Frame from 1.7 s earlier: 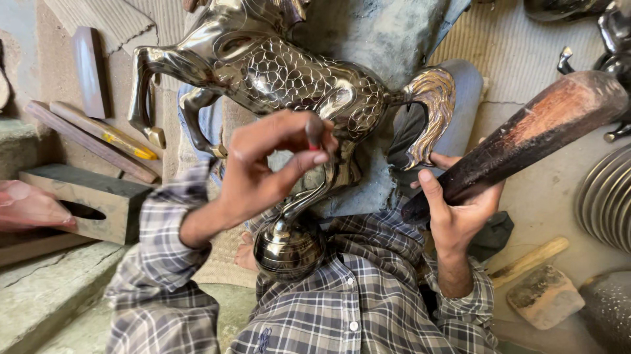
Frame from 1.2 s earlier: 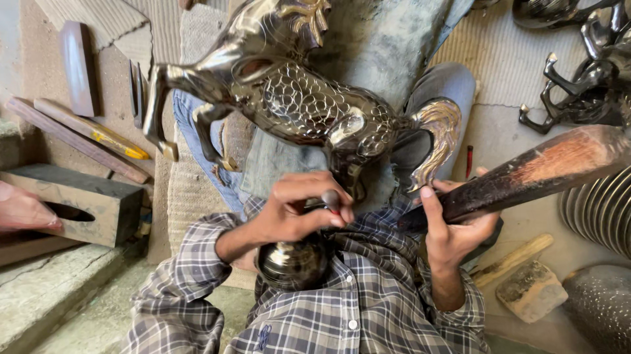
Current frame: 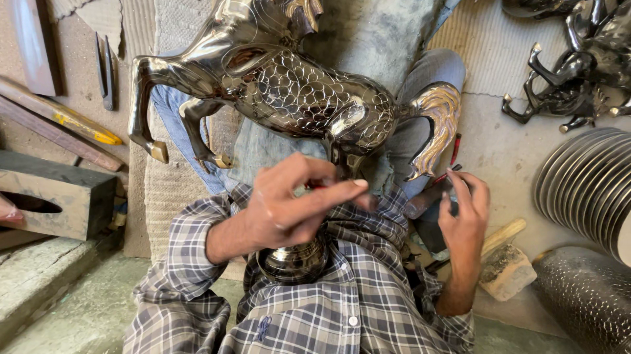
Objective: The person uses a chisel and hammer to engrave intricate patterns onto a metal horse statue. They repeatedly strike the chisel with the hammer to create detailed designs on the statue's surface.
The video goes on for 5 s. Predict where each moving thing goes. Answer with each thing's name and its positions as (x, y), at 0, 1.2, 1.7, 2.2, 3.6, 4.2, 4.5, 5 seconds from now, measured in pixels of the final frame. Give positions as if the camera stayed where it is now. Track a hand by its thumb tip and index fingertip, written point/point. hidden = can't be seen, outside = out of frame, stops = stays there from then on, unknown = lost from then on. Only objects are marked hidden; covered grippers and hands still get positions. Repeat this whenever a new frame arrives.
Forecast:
metal chisel with red band: (353, 199) (384, 82) (422, 38) (401, 34) (422, 86) (440, 117) (442, 118) (442, 129)
dark wooden mallet stick: (424, 202) (424, 202) (528, 215) (522, 217) (519, 203) (541, 191) (560, 223) (565, 222)
left hand: (337, 188)/(364, 184) (380, 113)/(399, 64) (413, 72)/outside (390, 71)/(414, 3) (406, 123)/(447, 61) (414, 144)/(477, 88) (420, 146)/(489, 92) (414, 153)/(484, 111)
right hand: (442, 196)/(447, 167) (431, 195)/(429, 164) (519, 208)/(580, 197) (454, 186)/(496, 182) (443, 180)/(482, 170) (464, 190)/(520, 174) (507, 203)/(604, 196) (508, 206)/(628, 225)

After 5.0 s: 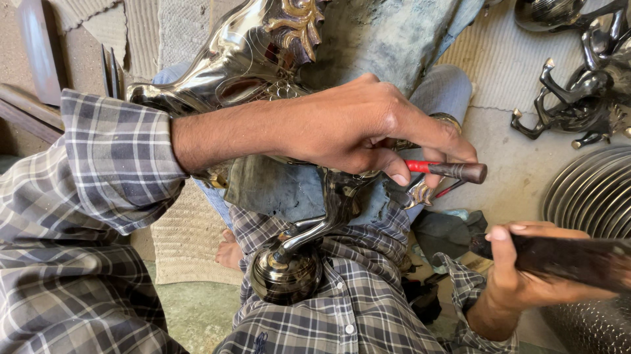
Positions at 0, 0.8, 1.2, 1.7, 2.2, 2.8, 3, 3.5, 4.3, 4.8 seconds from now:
metal chisel with red band: (438, 169) (424, 200) (449, 157) (445, 168) (447, 159) (435, 159) (433, 165) (436, 163) (402, 120) (389, 119)
dark wooden mallet stick: (562, 259) (520, 248) (537, 236) (561, 261) (527, 181) (557, 188) (554, 228) (524, 174) (552, 93) (581, 78)
left hand: (409, 190)/(480, 157) (385, 184)/(468, 214) (414, 174)/(496, 158) (410, 181)/(489, 162) (412, 165)/(494, 146) (407, 182)/(472, 141) (401, 182)/(469, 153) (401, 176)/(473, 147) (392, 148)/(421, 92) (379, 147)/(400, 92)
right hand: (507, 234)/(625, 268) (482, 233)/(531, 237) (480, 229)/(560, 259) (523, 231)/outside (482, 219)/(561, 205) (482, 214)/(579, 208) (500, 220)/(616, 234) (490, 207)/(571, 186) (521, 170)/(538, 169) (541, 147)/(545, 116)

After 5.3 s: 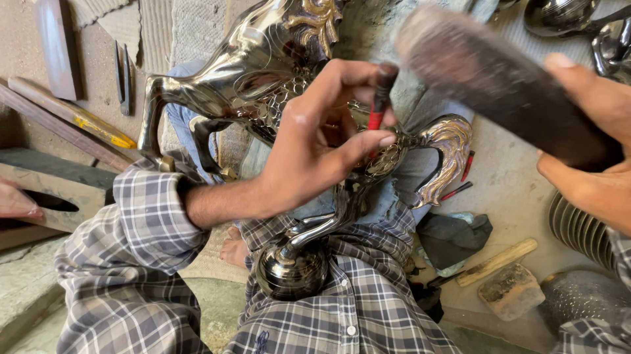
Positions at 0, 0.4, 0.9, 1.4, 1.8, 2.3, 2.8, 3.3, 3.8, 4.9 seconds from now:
metal chisel with red band: (379, 106) (416, 120) (435, 141) (442, 166) (437, 193) (427, 216) (441, 146) (445, 159) (449, 163) (428, 203)
dark wooden mallet stick: (508, 88) (614, 114) (585, 135) (549, 167) (526, 207) (513, 249) (571, 184) (581, 200) (569, 168) (557, 260)
left hand: (388, 136)/(386, 82) (413, 150)/(434, 99) (417, 164)/(456, 114) (415, 183)/(475, 147) (408, 197)/(482, 191) (406, 203)/(466, 229) (417, 165)/(459, 125) (424, 168)/(477, 145) (418, 162)/(488, 144) (400, 204)/(466, 204)
right hand: (542, 153)/(555, 82) (571, 163)/(577, 165) (526, 189)/(559, 159) (505, 207)/(579, 176) (493, 216)/(549, 219) (498, 224)/(545, 233) (507, 206)/(602, 211) (524, 215)/(615, 197) (507, 209)/(611, 187) (483, 226)/(544, 231)

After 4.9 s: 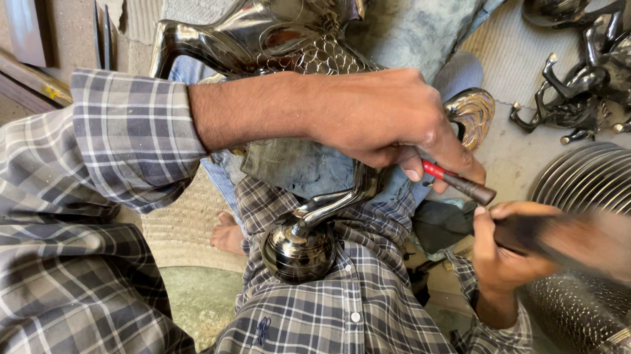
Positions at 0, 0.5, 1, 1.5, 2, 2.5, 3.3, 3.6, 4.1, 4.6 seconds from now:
metal chisel with red band: (450, 178) (432, 200) (470, 160) (468, 171) (471, 154) (459, 112) (457, 126) (463, 156) (455, 179) (441, 195)
dark wooden mallet stick: (567, 241) (550, 291) (524, 212) (559, 269) (573, 201) (589, 181) (591, 151) (567, 233) (566, 244) (551, 288)
left hand: (417, 180)/(493, 178) (406, 186)/(466, 219) (436, 171)/(518, 158) (429, 174)/(509, 184) (430, 163)/(511, 144) (431, 132)/(488, 83) (438, 140)/(487, 106) (433, 169)/(505, 146) (423, 177)/(488, 183) (412, 184)/(478, 215)
right hand: (490, 209)/(555, 212) (488, 207)/(513, 224) (468, 205)/(548, 224) (510, 222)/(615, 267) (492, 201)/(620, 206) (530, 174)/(571, 166) (533, 178)/(575, 163) (540, 208)/(630, 224) (485, 214)/(554, 213) (492, 212)/(520, 224)

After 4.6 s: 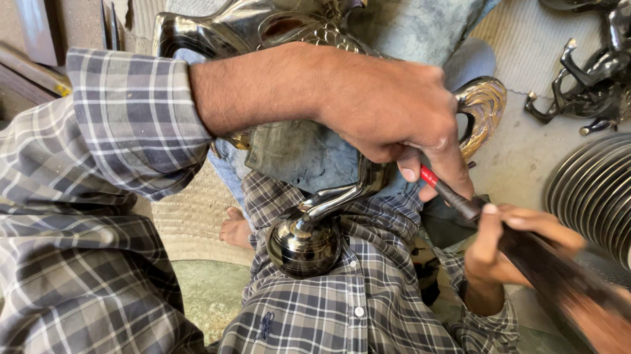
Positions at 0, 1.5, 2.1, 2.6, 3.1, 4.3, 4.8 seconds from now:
metal chisel with red band: (444, 190) (437, 103) (457, 130) (455, 162) (442, 180) (428, 107) (384, 115)
dark wooden mallet stick: (557, 285) (574, 200) (574, 143) (558, 200) (536, 244) (538, 102) outside
left hand: (415, 179)/(481, 209) (423, 123)/(448, 84) (430, 137)/(477, 114) (431, 158)/(488, 156) (416, 169)/(459, 186) (409, 120)/(438, 83) (392, 126)/(389, 100)
right hand: (498, 208)/(526, 221) (524, 192)/(573, 190) (528, 189)/(613, 165) (480, 202)/(547, 199) (472, 204)/(525, 213) (583, 156)/(588, 129) (572, 166)/(571, 128)

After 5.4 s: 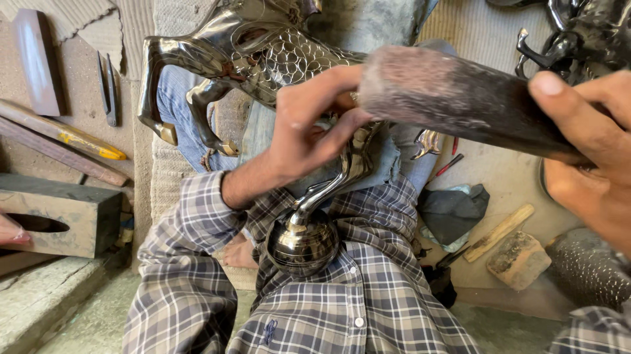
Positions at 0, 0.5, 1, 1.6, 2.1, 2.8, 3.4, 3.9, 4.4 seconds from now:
metal chisel with red band: (381, 111) (405, 115) (419, 140) (393, 105) (381, 116) (363, 105) (373, 121) (426, 139) (423, 167)
dark wooden mallet stick: (468, 98) (598, 163) (488, 151) (488, 128) (545, 93) (475, 88) (462, 120) (551, 186) (545, 227)
left hand: (370, 113)/(375, 76) (392, 122)/(422, 98) (383, 137)/(442, 126) (384, 119)/(398, 80) (365, 121)/(383, 94) (369, 116)/(359, 82) (374, 125)/(392, 106) (393, 137)/(453, 120) (386, 155)/(415, 150)
right hand: (549, 141)/(544, 85) (538, 147)/(567, 127) (491, 174)/(530, 160) (505, 153)/(548, 138) (536, 146)/(561, 99) (548, 138)/(553, 87) (521, 156)/(537, 111) (480, 174)/(523, 161) (470, 190)/(556, 209)

